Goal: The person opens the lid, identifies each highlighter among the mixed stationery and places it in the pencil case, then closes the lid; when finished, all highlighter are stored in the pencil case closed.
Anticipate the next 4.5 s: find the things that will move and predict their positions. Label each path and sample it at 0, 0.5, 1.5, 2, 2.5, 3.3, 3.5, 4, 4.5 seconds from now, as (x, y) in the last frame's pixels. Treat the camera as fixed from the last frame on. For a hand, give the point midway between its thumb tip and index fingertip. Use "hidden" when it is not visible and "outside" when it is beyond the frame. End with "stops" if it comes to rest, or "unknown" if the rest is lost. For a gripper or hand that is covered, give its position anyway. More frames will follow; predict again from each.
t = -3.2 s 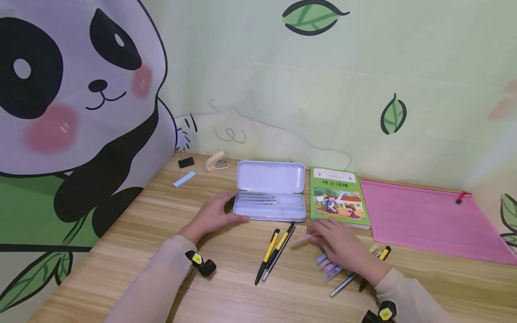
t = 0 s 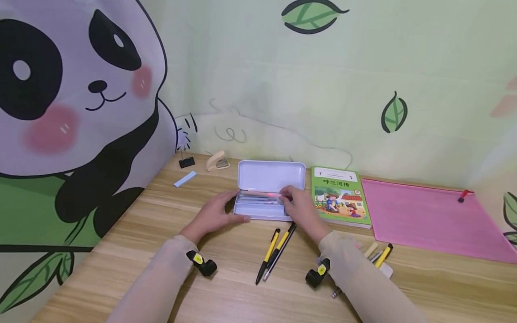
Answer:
light blue highlighter: (326, 256) (326, 256) (326, 256) (326, 256) (326, 256) (332, 249) (332, 249) (332, 246) (325, 239)
right hand: (276, 192) (275, 193) (275, 193) (275, 189) (296, 213) (328, 237) (330, 238) (330, 239) (326, 233)

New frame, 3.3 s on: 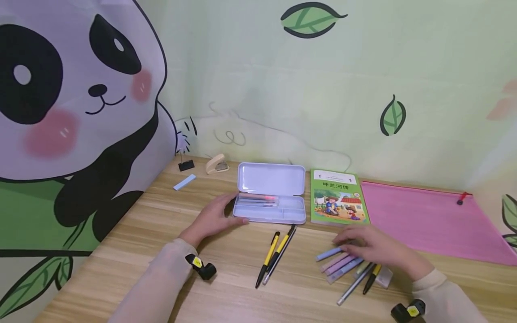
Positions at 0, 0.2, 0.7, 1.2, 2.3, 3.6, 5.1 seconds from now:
light blue highlighter: (332, 252) (332, 252) (332, 249) (324, 242) (269, 192) (259, 199) (258, 201)
right hand: (328, 239) (330, 241) (330, 242) (325, 236) (275, 194) (266, 195) (262, 195)

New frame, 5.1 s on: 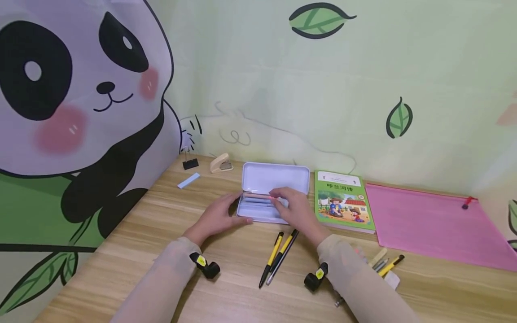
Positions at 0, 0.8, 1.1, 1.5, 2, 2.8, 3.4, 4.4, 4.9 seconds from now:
orange highlighter: (345, 266) (345, 266) (345, 266) (345, 266) (345, 266) (342, 258) (335, 237) (272, 207) (267, 210)
right hand: (267, 195) (265, 197) (287, 207) (335, 229) (345, 240) (344, 240) (345, 227) (283, 203) (278, 208)

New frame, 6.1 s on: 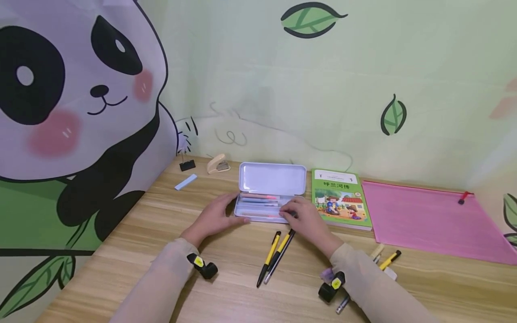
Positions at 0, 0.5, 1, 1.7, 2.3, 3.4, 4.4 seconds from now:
magenta highlighter: (327, 275) (327, 275) (339, 268) (334, 249) (290, 209) (261, 210) (258, 211)
violet-blue highlighter: (346, 272) (346, 272) (346, 272) (346, 272) (346, 272) (329, 247) (316, 234)
right hand: (275, 209) (283, 215) (337, 247) (339, 242) (300, 205) (275, 206) (284, 202)

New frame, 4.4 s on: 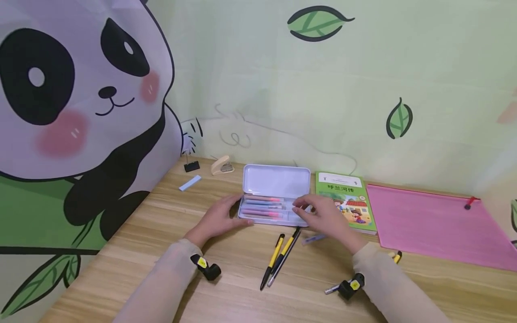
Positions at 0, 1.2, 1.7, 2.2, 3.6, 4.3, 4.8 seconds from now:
violet-blue highlighter: (320, 237) (324, 237) (324, 241) (326, 241) (315, 215) (270, 208) (264, 212)
right hand: (288, 204) (325, 230) (328, 235) (330, 234) (321, 210) (279, 206) (275, 211)

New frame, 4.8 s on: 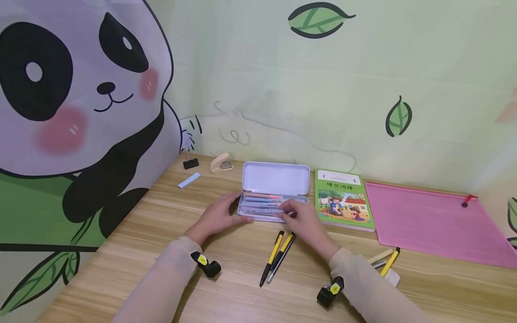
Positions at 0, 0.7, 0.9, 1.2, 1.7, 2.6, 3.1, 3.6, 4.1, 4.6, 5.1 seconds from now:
yellow highlighter: (380, 256) (380, 256) (380, 256) (380, 256) (380, 256) (380, 256) (380, 256) (385, 257) (378, 250) (371, 242) (357, 221)
left hand: (247, 201) (247, 201) (247, 200) (247, 200) (247, 200) (245, 198) (246, 189) (249, 196) (249, 200) stops
right hand: (274, 209) (274, 210) (274, 210) (274, 210) (275, 204) (334, 210) (349, 243) (372, 248) (372, 244) (369, 236) (360, 216)

